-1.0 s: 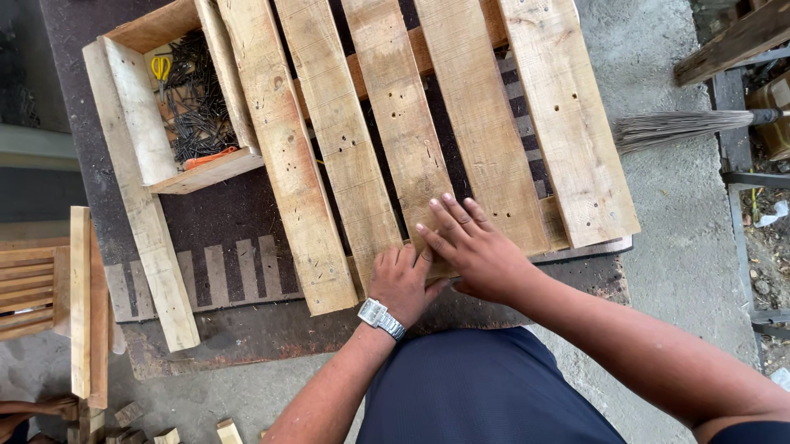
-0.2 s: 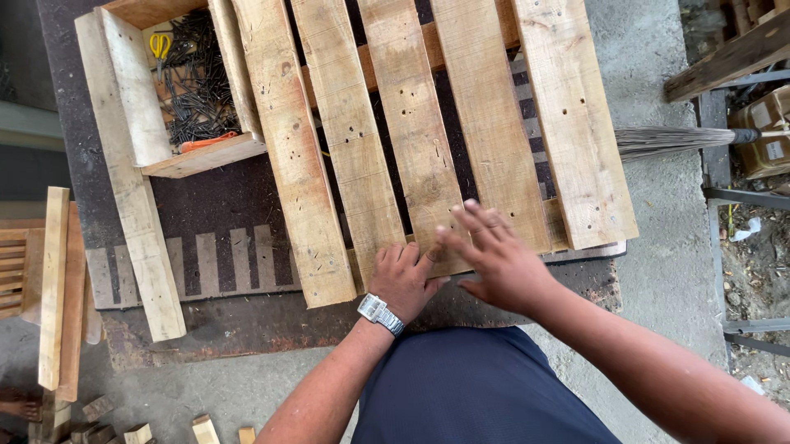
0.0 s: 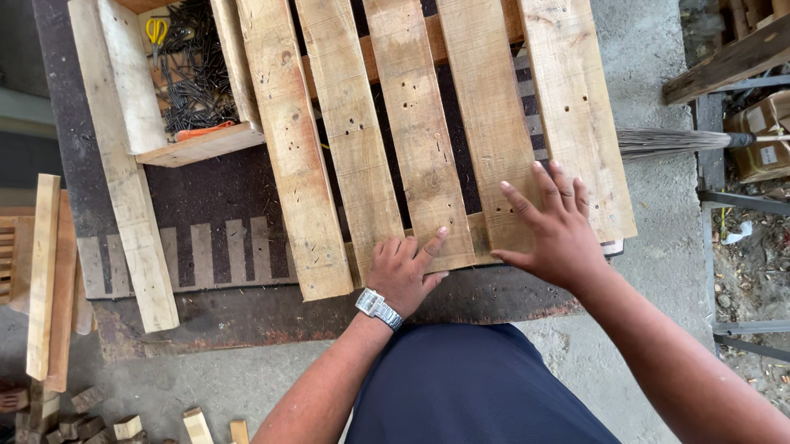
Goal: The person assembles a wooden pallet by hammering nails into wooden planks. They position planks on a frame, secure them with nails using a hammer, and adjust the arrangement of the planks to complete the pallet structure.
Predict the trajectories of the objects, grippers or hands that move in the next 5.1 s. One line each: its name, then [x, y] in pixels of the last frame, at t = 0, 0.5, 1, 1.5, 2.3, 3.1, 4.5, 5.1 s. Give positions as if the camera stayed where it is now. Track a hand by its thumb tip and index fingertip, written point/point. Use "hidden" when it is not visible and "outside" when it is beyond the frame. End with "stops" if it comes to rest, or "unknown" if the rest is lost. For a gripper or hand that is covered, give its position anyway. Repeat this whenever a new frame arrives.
light wooden plank: [351, 121] [350, 126] [348, 118] [345, 98] [343, 106] stops
left hand: [444, 277]/[444, 227] [421, 283]/[388, 228] [405, 278]/[400, 235] [406, 267]/[402, 231] [318, 379]/[321, 378] [335, 392]/[340, 392] [425, 365]/[422, 372] [656, 310]/[652, 309]
right hand: [491, 257]/[500, 187] [457, 284]/[448, 222] [434, 272]/[406, 241] [438, 264]/[421, 234] [508, 377]/[519, 367] outside outside [706, 353]/[705, 336]

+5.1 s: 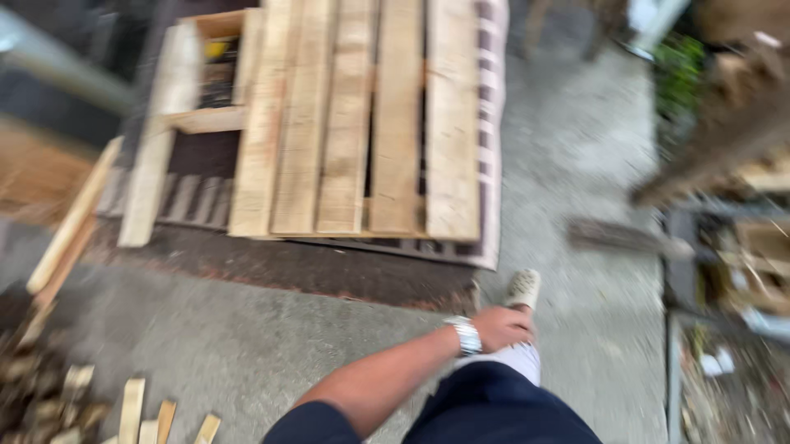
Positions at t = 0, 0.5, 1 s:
left hand: [524, 337]/[526, 339] [646, 241]/[648, 244] [549, 151]/[551, 152]
right hand: [576, 403]/[586, 393] [669, 297]/[673, 296] [689, 224]/[689, 226]

